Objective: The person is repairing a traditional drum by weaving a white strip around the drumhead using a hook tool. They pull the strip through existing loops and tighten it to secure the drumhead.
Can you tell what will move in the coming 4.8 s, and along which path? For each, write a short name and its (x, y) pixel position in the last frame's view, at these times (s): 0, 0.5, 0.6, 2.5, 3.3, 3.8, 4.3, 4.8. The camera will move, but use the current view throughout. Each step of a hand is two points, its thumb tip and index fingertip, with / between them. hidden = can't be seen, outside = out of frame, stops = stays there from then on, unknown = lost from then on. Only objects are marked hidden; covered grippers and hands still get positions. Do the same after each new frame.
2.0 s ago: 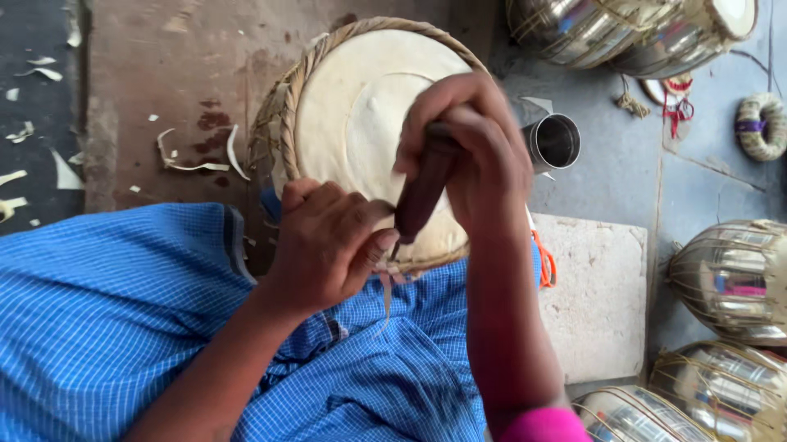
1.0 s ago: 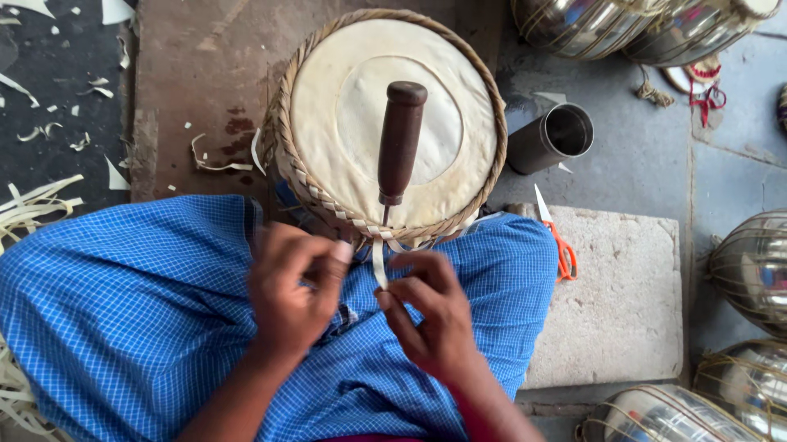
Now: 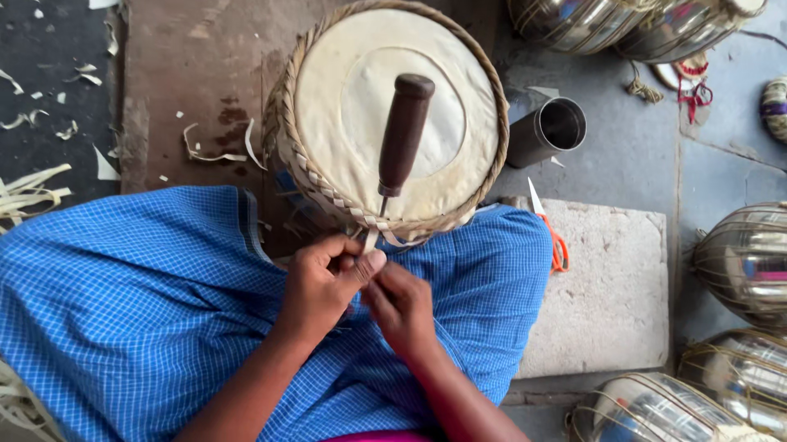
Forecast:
wooden-handled hook awl: (402, 139) (402, 139) (402, 139) (402, 139) (402, 139) (402, 139) (461, 306) (573, 110)
drum with cream head and braided rim: (393, 123) (393, 123) (393, 123) (390, 121) (389, 114) (386, 115) (386, 114) (377, 123)
white hide strip: (370, 242) (363, 236) (359, 236) (405, 236) (389, 226) (399, 232) stops
left hand: (378, 258)/(369, 267) (366, 250)/(356, 249) (360, 245)/(350, 244) (478, 40)/outside (378, 222)/(368, 201) (380, 220)/(371, 202) (388, 211)/(374, 193) (398, 196)/(388, 192)
right hand: (369, 280)/(366, 282) (383, 261)/(384, 255) (387, 261)/(389, 256) outside (379, 215)/(389, 194) (448, 199)/(439, 189) (453, 336)/(455, 306) (554, 108)/(586, 87)

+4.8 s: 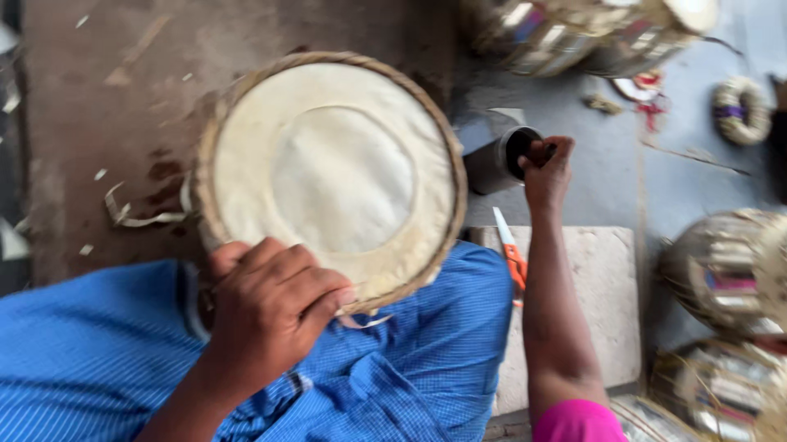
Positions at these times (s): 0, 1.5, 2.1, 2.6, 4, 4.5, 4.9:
wooden-handled hook awl: (539, 152) (325, 196) (353, 230) stops
drum with cream head and braided rim: (330, 184) (315, 176) (324, 175) (333, 176) (336, 182) (330, 194) (330, 201)
white hide strip: (360, 323) (360, 323) (360, 323) (339, 320) (348, 318) (347, 320) (335, 314)
left hand: (351, 293)/(339, 290) (328, 270)/(335, 241) (317, 272)/(324, 246) (345, 328)/(325, 282) (309, 315)/(320, 289) (321, 342)/(317, 313) (346, 340)/(334, 334)
right hand: (520, 146)/(551, 126) (344, 120)/(325, 131) (384, 175)/(378, 161) (350, 342)/(368, 326) (356, 335)/(378, 336) (355, 348)/(348, 336) (351, 341)/(352, 334)

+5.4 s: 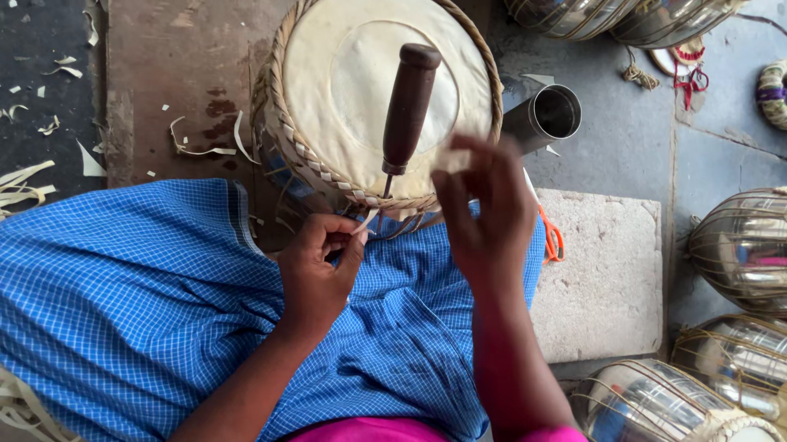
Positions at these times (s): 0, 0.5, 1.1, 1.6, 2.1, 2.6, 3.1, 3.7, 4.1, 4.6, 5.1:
wooden-handled hook awl: (406, 113) (400, 120) (399, 122) (401, 121) (401, 121) (407, 121) (407, 121) (395, 247) (389, 318) stops
drum with cream head and braided rim: (381, 101) (381, 101) (381, 101) (381, 101) (381, 101) (381, 101) (381, 101) (377, 91) (383, 95) (378, 85) (380, 91)
white hide strip: (366, 222) (365, 224) (362, 226) (362, 226) (370, 226) (376, 225) (374, 220) (374, 220) (374, 220) (383, 194) (434, 187)
left hand: (366, 231)/(356, 226) (366, 225)/(358, 219) (363, 229)/(353, 220) (363, 230)/(352, 224) (377, 234)/(366, 225) (397, 234)/(389, 225) (358, 207)/(353, 198) (365, 199)/(370, 187) (397, 222)/(383, 184) (391, 204)/(379, 184) (398, 212)/(392, 177)
right hand: (438, 171)/(455, 142) (405, 66)/(409, 29) (405, 65)/(407, 31) (406, 67)/(409, 33) (404, 68)/(409, 35) (414, 64)/(415, 38) (406, 76)/(436, 36) (445, 305)/(417, 259) (415, 236)/(433, 199) (385, 193)/(399, 187) (522, 147)/(513, 154)

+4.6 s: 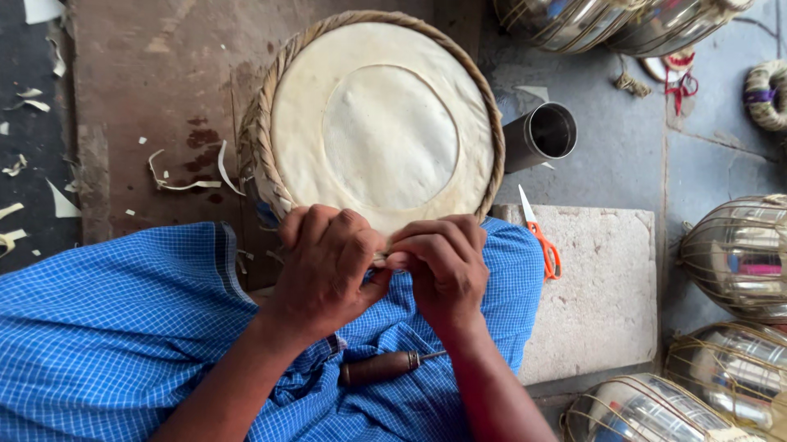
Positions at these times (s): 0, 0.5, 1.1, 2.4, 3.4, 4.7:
wooden-handled hook awl: (389, 365) (389, 365) (442, 354) (552, 320) (510, 329) (431, 333)
white hide strip: (384, 255) (437, 245) stops
left hand: (391, 258)/(379, 244) (398, 265)/(393, 236) (402, 274)/(397, 233) (405, 262)/(398, 249) (407, 261)/(403, 242) (406, 261)/(417, 219)
right hand: (384, 248)/(399, 242) (526, 196)/(516, 203) (452, 376)/(437, 334) (607, 374)/(571, 322) (513, 364)/(491, 307) (451, 341)/(428, 290)

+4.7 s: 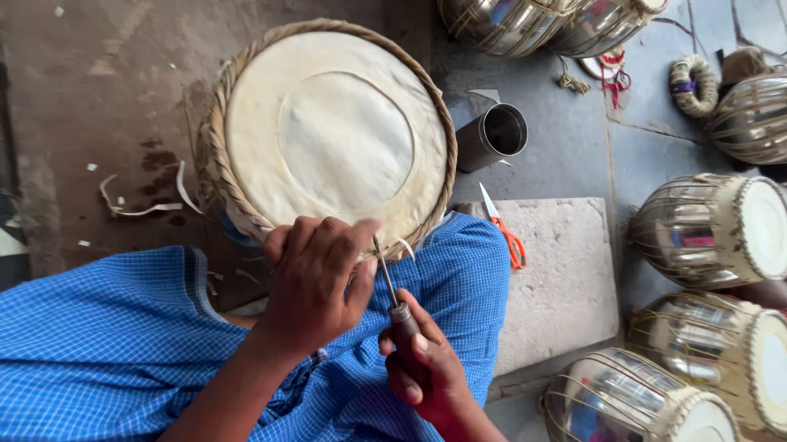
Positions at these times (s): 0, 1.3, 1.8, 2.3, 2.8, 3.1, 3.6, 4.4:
wooden-handled hook awl: (405, 329) (426, 348) (426, 348) (408, 323) (412, 318) (412, 316) (412, 318) (411, 323)
drum with cream head and braided rim: (330, 141) (341, 153) stops
white hide strip: (405, 247) (410, 242) (408, 254) (386, 253) (393, 249) stops
left hand: (374, 263)/(380, 223) (385, 251)/(388, 241) (395, 255)/(389, 244) (372, 243)/(363, 240) (378, 231)/(369, 235) (376, 234)/(369, 239) (386, 231)/(376, 238) (397, 236)/(385, 228)
right hand: (424, 335)/(400, 289) (395, 248)/(399, 245) (408, 273)/(413, 257) (388, 330)/(393, 284) (395, 326)/(404, 281) (396, 325)/(405, 280) (395, 324)/(402, 281) (396, 329)/(397, 285)

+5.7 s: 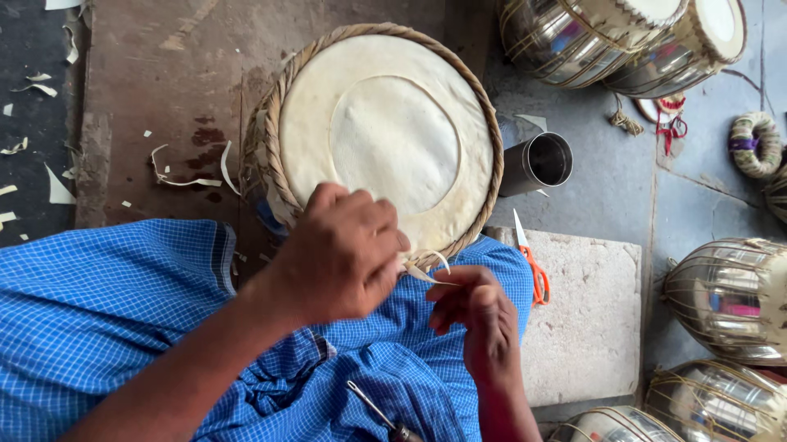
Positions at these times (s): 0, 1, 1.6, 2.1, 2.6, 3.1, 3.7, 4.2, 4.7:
wooden-handled hook awl: (396, 428) (442, 430) (588, 222) (570, 201) (530, 187) (549, 254) (532, 324) (441, 338) (413, 323)
left hand: (402, 260)/(401, 245) (401, 289)/(412, 259) (407, 281)/(415, 252) (408, 269)/(418, 248) (398, 280)/(415, 248) (397, 279)/(416, 255) (403, 278)/(416, 259) (419, 267)/(417, 252) (433, 221)/(437, 212)
right hand: (474, 281)/(439, 283) (449, 437)/(444, 404) (729, 253)/(737, 175) (724, 213)/(674, 156) (633, 164)/(605, 153) (629, 256)/(621, 250) (543, 365)/(512, 316) (452, 368)/(442, 318) (411, 337)/(420, 294)

